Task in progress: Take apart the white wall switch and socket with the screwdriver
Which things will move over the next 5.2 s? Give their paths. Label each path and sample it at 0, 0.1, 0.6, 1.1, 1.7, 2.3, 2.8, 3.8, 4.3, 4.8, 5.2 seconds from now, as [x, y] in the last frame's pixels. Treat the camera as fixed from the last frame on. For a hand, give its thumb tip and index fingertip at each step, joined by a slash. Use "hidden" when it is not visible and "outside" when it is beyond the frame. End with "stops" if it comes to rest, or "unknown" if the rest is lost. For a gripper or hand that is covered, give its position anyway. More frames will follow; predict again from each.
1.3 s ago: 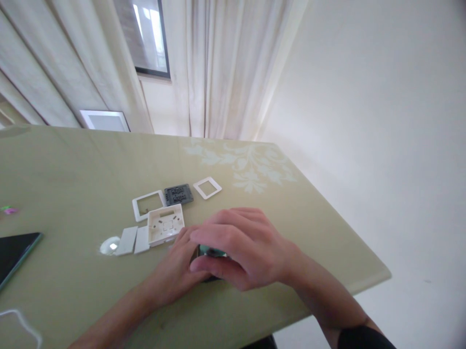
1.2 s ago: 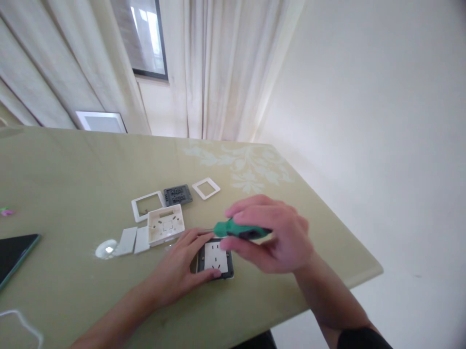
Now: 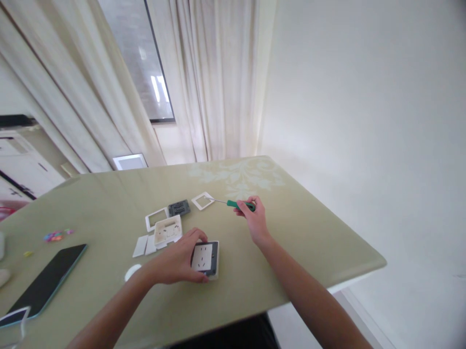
green-handled screwdriver: [233, 204] [233, 204] [236, 205] [240, 213] [240, 215] [232, 226] [229, 229] [234, 226] [233, 227] [225, 222] [204, 218]
white and dark gray socket module: [205, 258] [204, 256] [208, 247] [205, 239] [203, 237] [198, 239] [197, 238] [196, 252] [196, 250] [203, 238] [202, 251]
white socket back box: [217, 268] [217, 266] [218, 259] hidden hidden hidden hidden [202, 233] [204, 228] [206, 224] [207, 229]
left hand: [203, 278]/[206, 247] [204, 276]/[205, 247] [211, 262]/[207, 240] [207, 251]/[204, 228] [205, 247]/[201, 227] [199, 248]/[195, 228] [199, 247]/[191, 230] [193, 262]/[195, 237] [196, 260]/[193, 236] [205, 249]/[200, 231] [206, 263]/[201, 243]
right hand: [238, 199]/[248, 203] [238, 200]/[247, 203] [244, 196]/[249, 200] [246, 196]/[250, 197] [244, 203]/[250, 199] [237, 225]/[237, 214] [234, 227]/[233, 225] [243, 210]/[244, 214] [245, 213]/[244, 217] [229, 217]/[229, 219] [198, 222]/[200, 217]

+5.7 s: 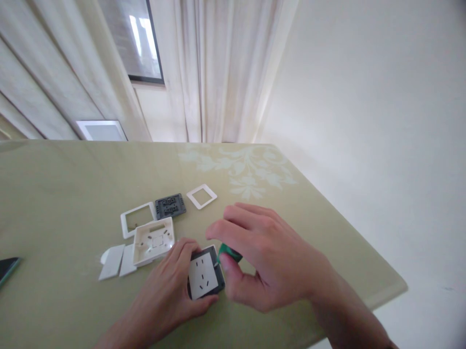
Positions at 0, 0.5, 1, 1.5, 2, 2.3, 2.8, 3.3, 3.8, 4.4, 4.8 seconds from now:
green-handled screwdriver: [228, 254] [221, 249] [224, 248] [223, 255] [226, 242] [237, 243] [268, 229] [255, 219] [230, 213] [218, 220] [218, 224]
white and dark gray socket module: [205, 274] [204, 274] [205, 275] [204, 275] [205, 277] [205, 273] [190, 253] [174, 239] [170, 238] [171, 237] [174, 247]
white socket back box: [212, 248] [211, 248] [211, 247] [210, 247] [208, 257] [206, 264] [202, 279] stops
left hand: [205, 286]/[204, 255] [204, 286]/[205, 253] [204, 287]/[203, 253] [206, 287]/[204, 254] [207, 286]/[203, 254] [207, 287]/[203, 249] [180, 261]/[187, 232] [158, 233]/[179, 213] [155, 232]/[169, 207] [159, 231]/[172, 207] [166, 235]/[177, 212]
right hand: [221, 258]/[217, 250] [218, 255]/[204, 240] [220, 245]/[209, 238] [217, 236]/[216, 232] [212, 238]/[202, 231] [237, 215]/[224, 215] [331, 186]/[330, 182] [270, 174]/[264, 189] [242, 197]/[239, 202] [221, 226]/[227, 218] [195, 262]/[187, 238]

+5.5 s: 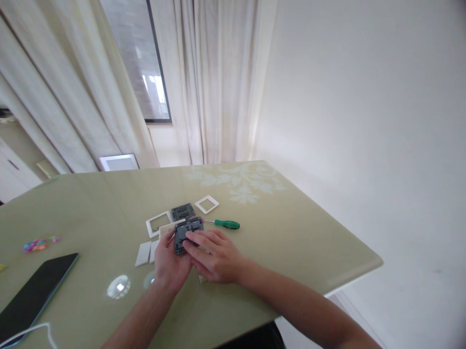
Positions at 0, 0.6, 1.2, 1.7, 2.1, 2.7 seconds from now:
left hand: [181, 232]/[191, 217] [178, 229]/[184, 215] stops

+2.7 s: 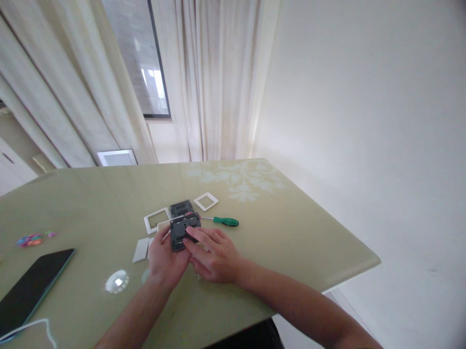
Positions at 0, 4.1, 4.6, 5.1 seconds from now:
white and dark gray socket module: [184, 232] [195, 239] stops
left hand: [177, 226]/[181, 212] [189, 225]/[196, 217] [190, 224]/[199, 212] [189, 224]/[199, 212]
right hand: [192, 260]/[184, 241] [193, 252]/[191, 229] stops

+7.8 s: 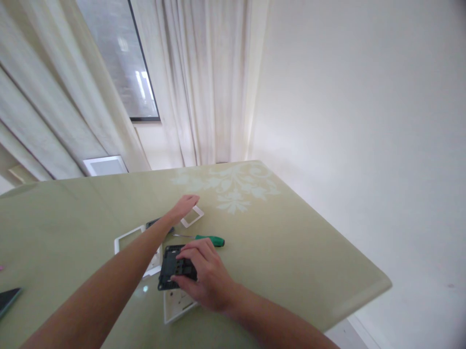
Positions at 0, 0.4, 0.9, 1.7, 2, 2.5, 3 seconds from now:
white and dark gray socket module: [178, 268] [190, 247] [211, 227] [212, 204] [214, 205] [207, 213] [205, 215]
white socket back box: [178, 302] [178, 302] [178, 302] [178, 302] [178, 302] [178, 302] [192, 292]
right hand: [170, 281]/[174, 259] [186, 255]/[192, 238] [213, 219]/[210, 221] [227, 213]/[225, 215] [224, 215]/[221, 217] [211, 227]/[212, 222] [212, 246]/[206, 240]

